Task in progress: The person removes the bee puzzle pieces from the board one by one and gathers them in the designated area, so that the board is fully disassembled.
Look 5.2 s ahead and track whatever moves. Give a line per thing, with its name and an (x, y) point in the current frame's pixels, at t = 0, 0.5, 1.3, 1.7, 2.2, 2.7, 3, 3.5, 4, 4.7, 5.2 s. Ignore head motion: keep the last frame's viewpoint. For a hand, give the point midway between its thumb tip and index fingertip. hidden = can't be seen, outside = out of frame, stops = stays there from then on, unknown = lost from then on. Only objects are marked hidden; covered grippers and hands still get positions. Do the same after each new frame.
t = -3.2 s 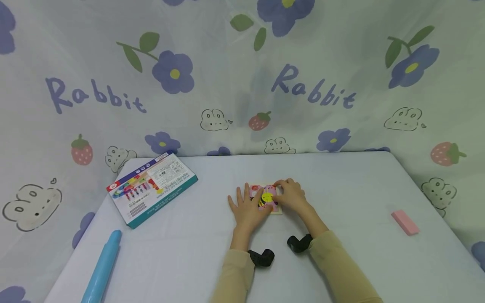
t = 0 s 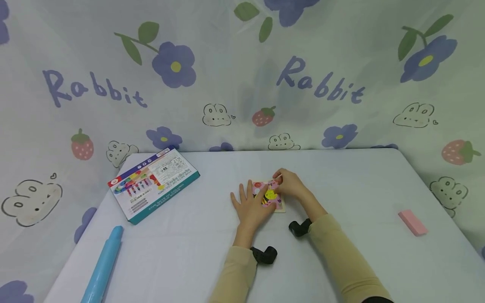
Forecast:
pink corner puzzle piece with bee antennae: (275, 183) (281, 179) (317, 179) (334, 182) (343, 185) stops
right hand: (270, 186) (276, 182) (317, 178) (336, 180) (345, 183) (347, 182) (335, 176) (300, 175) (272, 184) (267, 188) (267, 188)

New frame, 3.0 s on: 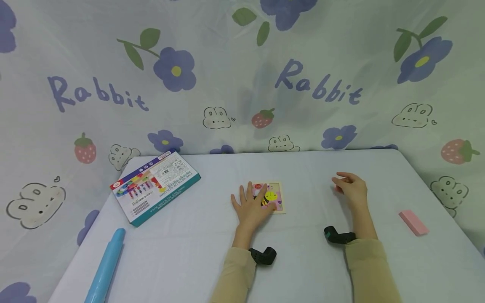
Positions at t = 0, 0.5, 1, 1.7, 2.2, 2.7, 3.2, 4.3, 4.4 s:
pink edge puzzle piece with wing tip: (265, 186) (265, 186) (265, 186) (266, 188) (265, 188) (266, 186) (280, 180) (326, 182) (327, 183)
left hand: (266, 195) (255, 194) (255, 195) (256, 196) (259, 199) stops
right hand: (334, 177) (300, 175) (272, 185) (267, 190) (267, 189) (268, 189) (282, 178) (330, 181) (332, 181)

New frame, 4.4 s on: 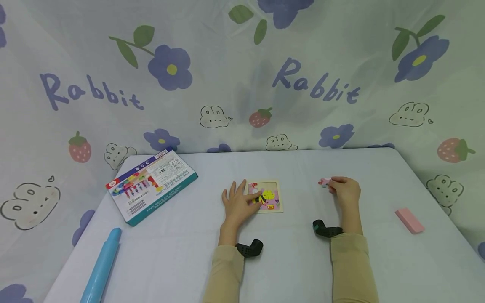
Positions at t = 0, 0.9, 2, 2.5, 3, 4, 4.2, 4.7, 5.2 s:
pink corner puzzle piece with red label: (253, 187) (253, 187) (253, 187) (254, 187) (255, 190) (253, 193) (254, 193) (257, 190) (275, 180)
left hand: (257, 198) (256, 198) (247, 192) (247, 192) unknown
right hand: (329, 181) (320, 174) (257, 190) (253, 193) (254, 194) (252, 194) (251, 194) (255, 189) (271, 178)

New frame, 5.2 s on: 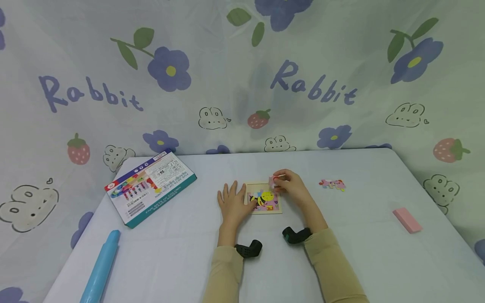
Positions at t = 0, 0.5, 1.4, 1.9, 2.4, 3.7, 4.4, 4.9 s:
pink corner puzzle piece with red label: (274, 181) (290, 178) (317, 182) stops
right hand: (270, 179) (288, 176) (318, 180) (318, 183) (313, 180) (276, 192) (271, 197) (271, 195)

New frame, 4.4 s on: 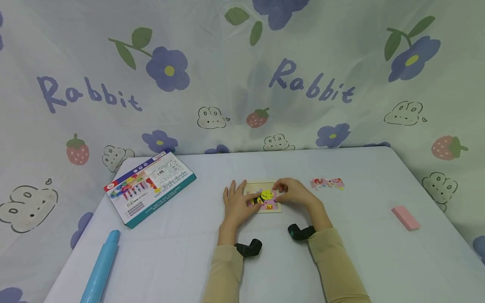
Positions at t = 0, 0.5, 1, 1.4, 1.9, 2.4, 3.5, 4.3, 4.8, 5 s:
yellow bee face puzzle piece: (269, 194) (269, 194) (276, 189) (291, 184) (311, 181) (330, 181) (343, 192) stops
right hand: (270, 196) (270, 194) (276, 187) (291, 181) (313, 177) (332, 179) (346, 189) (345, 189) (339, 181) (328, 176)

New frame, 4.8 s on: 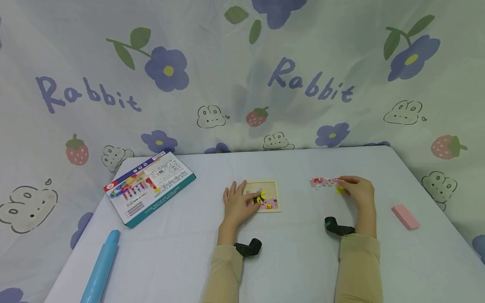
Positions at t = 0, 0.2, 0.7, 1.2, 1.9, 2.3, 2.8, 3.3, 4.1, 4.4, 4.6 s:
striped bee body puzzle piece: (260, 198) (260, 198) (260, 198) (260, 198) (260, 198) (260, 197) (260, 196) (262, 194) (285, 186) (294, 185) (300, 184)
right hand: (338, 180) (327, 176) (304, 173) (281, 179) (258, 194) (257, 196) (258, 193) (260, 189) (281, 181) (291, 181) (297, 180)

